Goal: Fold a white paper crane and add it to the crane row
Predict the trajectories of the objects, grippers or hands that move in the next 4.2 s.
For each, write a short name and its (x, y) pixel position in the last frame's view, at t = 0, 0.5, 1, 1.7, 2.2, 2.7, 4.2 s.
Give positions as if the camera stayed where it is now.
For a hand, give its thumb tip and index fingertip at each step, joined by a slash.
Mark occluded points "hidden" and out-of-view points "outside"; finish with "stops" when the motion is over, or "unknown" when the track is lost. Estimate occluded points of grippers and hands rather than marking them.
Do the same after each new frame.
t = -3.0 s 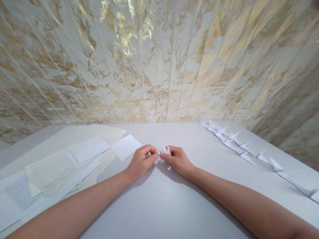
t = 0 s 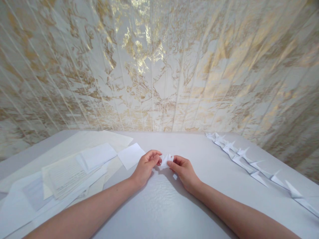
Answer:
white paper crane: (166, 161) (166, 161) (164, 165) (164, 171) (165, 172) (168, 171) (169, 172)
left hand: (161, 157)/(162, 159) (163, 164)/(159, 160) (162, 159)/(162, 165) (161, 170)/(161, 161) (163, 167)/(161, 168) (163, 166)/(164, 169) (165, 167)/(164, 168)
right hand: (167, 162)/(169, 166) (169, 159)/(169, 167) (167, 164)/(167, 166) (169, 166)/(168, 167) (165, 170)/(166, 168) stops

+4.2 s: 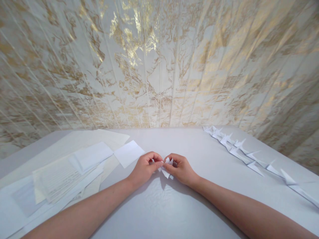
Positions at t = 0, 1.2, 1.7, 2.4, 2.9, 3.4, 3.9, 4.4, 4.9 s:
white paper crane: (166, 168) (163, 171) stops
left hand: (162, 163)/(162, 164) (161, 164)/(162, 165) (161, 165)/(160, 167) (159, 168)/(161, 165) (158, 169)/(162, 167) (159, 170)/(159, 172) stops
right hand: (163, 164)/(164, 166) (165, 166)/(167, 161) (164, 166)/(166, 163) (166, 166)/(167, 163) (165, 169)/(163, 170) (167, 168)/(165, 172) (165, 170)/(163, 170) (166, 171)/(160, 170) (165, 172)/(157, 160)

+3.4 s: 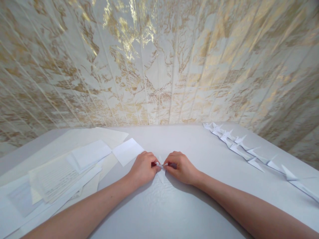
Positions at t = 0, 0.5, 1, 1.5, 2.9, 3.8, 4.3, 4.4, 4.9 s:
left hand: (158, 167)/(158, 169) (158, 167)/(158, 169) (158, 168)/(157, 170) (157, 169)/(158, 169) (160, 174)/(160, 159) (160, 168)/(159, 170) (159, 168)/(159, 169) (158, 167)/(159, 169) (155, 168)/(155, 169)
right hand: (167, 166)/(164, 169) (164, 167)/(163, 167) (165, 169)/(159, 168) (164, 170)/(156, 158) (161, 168)/(161, 168) (162, 167)/(162, 169) (163, 158)/(162, 167) (158, 168)/(161, 168) (162, 169)/(164, 169)

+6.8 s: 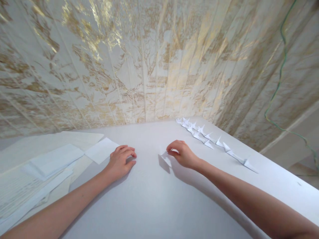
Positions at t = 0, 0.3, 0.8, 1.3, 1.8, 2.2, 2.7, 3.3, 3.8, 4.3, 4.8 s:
white paper crane: (166, 158) (212, 155) (220, 151) (219, 152) stops
white paper square: (102, 150) (102, 150) (102, 150) (102, 150) (113, 149) (109, 150) (109, 150) (107, 147) (133, 169) (137, 172) (135, 172)
left hand: (133, 161)/(135, 159) (134, 159)/(135, 159) (135, 159)/(135, 159) (124, 152)/(122, 144) (119, 156)/(116, 142) (110, 157)/(113, 147) (105, 162)/(115, 144) (108, 147)/(110, 149) (132, 180)/(134, 184) (127, 177)/(128, 179) (147, 223)/(144, 182)
right hand: (170, 152)/(167, 154) (215, 148)/(211, 152) (222, 146)/(216, 148) (202, 145)/(194, 149) (152, 157)/(145, 162) (145, 158)/(139, 162) (143, 158)/(139, 163) (144, 158)/(138, 162) (151, 172)/(146, 178) (151, 166)/(150, 172) (148, 167)/(148, 170)

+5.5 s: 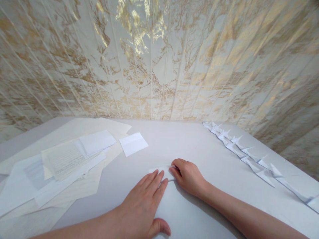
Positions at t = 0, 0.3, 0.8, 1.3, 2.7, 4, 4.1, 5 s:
white paper square: (164, 173) (164, 173) (165, 172) (166, 174) (166, 175) (161, 162) (160, 162) (164, 155)
left hand: (174, 236)/(170, 184) (173, 232)/(167, 183) (175, 220)/(169, 178) (174, 218)/(169, 180) (154, 187)/(158, 181) (160, 154)/(156, 158) (159, 155)/(155, 159) (161, 159)/(156, 161)
right hand: (172, 167)/(172, 172) (172, 168)/(172, 172) (179, 178)/(170, 178) (192, 185)/(182, 186) (175, 181)/(173, 169) (163, 163)/(167, 164) (164, 161)/(165, 159) (166, 159)/(168, 165)

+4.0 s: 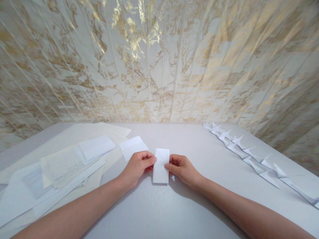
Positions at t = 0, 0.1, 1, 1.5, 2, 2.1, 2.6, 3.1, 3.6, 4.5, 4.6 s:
white paper square: (161, 166) (160, 166) (164, 159) (164, 159) (163, 156) (163, 157) (163, 161) (163, 161) (163, 160) (163, 173) (163, 176)
left hand: (160, 159)/(156, 163) (158, 159)/(154, 163) (160, 163)/(156, 165) (161, 162)/(158, 157) (162, 163)/(157, 167) (162, 163)/(157, 168) (158, 160)/(155, 162) (158, 160)/(154, 160) (158, 158)/(153, 156) (160, 167)/(153, 156) (161, 169)/(156, 158)
right hand: (163, 167)/(167, 168) (164, 165)/(165, 163) (166, 163)/(169, 169) (168, 163)/(170, 170) (166, 164)/(166, 168) (166, 163)/(170, 170) (167, 163)/(174, 172) (166, 163)/(173, 172) (167, 164)/(173, 173) (163, 168)/(166, 174) (161, 170)/(167, 177)

